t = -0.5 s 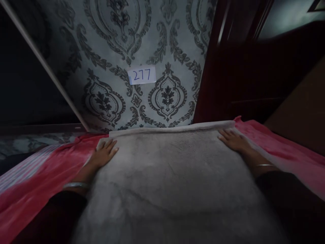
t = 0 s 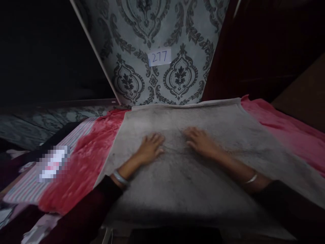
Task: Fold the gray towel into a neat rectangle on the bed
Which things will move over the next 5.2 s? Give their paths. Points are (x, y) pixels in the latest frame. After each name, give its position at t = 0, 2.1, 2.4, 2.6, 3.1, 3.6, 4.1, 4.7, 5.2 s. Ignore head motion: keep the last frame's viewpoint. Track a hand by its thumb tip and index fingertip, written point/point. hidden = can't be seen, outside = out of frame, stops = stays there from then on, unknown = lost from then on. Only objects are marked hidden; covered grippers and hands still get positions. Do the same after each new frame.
gray towel: (190, 152) (197, 168) (193, 150) (198, 163) (198, 164) (190, 154) (190, 151) (179, 148) (183, 147)
left hand: (161, 149)/(163, 139) (95, 184)/(91, 192) unknown
right hand: (188, 141)/(183, 133) outside outside outside unknown

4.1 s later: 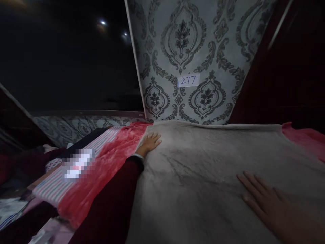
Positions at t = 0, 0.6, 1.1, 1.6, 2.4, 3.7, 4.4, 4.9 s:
gray towel: (221, 180) (206, 173) (211, 172) (211, 172) (204, 172) (234, 193) (248, 197) (222, 188)
left hand: (161, 141)/(161, 136) (165, 136)/(163, 133) (175, 140)/(171, 136) (180, 148)/(179, 140) (181, 147)/(179, 140) (133, 168)/(134, 164) (129, 160)/(133, 159) (133, 166)/(133, 161)
right hand: (244, 198)/(237, 177) (244, 184)/(238, 167) (295, 170)/(294, 159) (268, 141)/(270, 136) (252, 148)/(252, 142) outside unknown

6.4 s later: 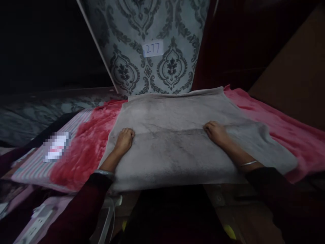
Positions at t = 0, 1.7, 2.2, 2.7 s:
gray towel: (185, 137) (170, 131) (171, 131) (175, 137)
left hand: (131, 135)/(134, 138) (132, 135)/(129, 139) (132, 135)/(128, 138) (122, 137)/(120, 139)
right hand: (205, 128)/(202, 130) (231, 124)/(225, 124) (234, 124)/(228, 123) (246, 126)/(241, 125)

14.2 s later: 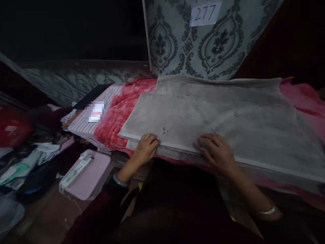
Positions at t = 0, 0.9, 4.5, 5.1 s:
gray towel: (218, 124) (215, 120) (179, 116) (179, 117)
left hand: (156, 145)/(160, 144) (143, 128)/(144, 120) unknown
right hand: (200, 148)/(196, 142) (178, 141)/(172, 132) (280, 109)/(278, 110) (306, 141)/(305, 143)

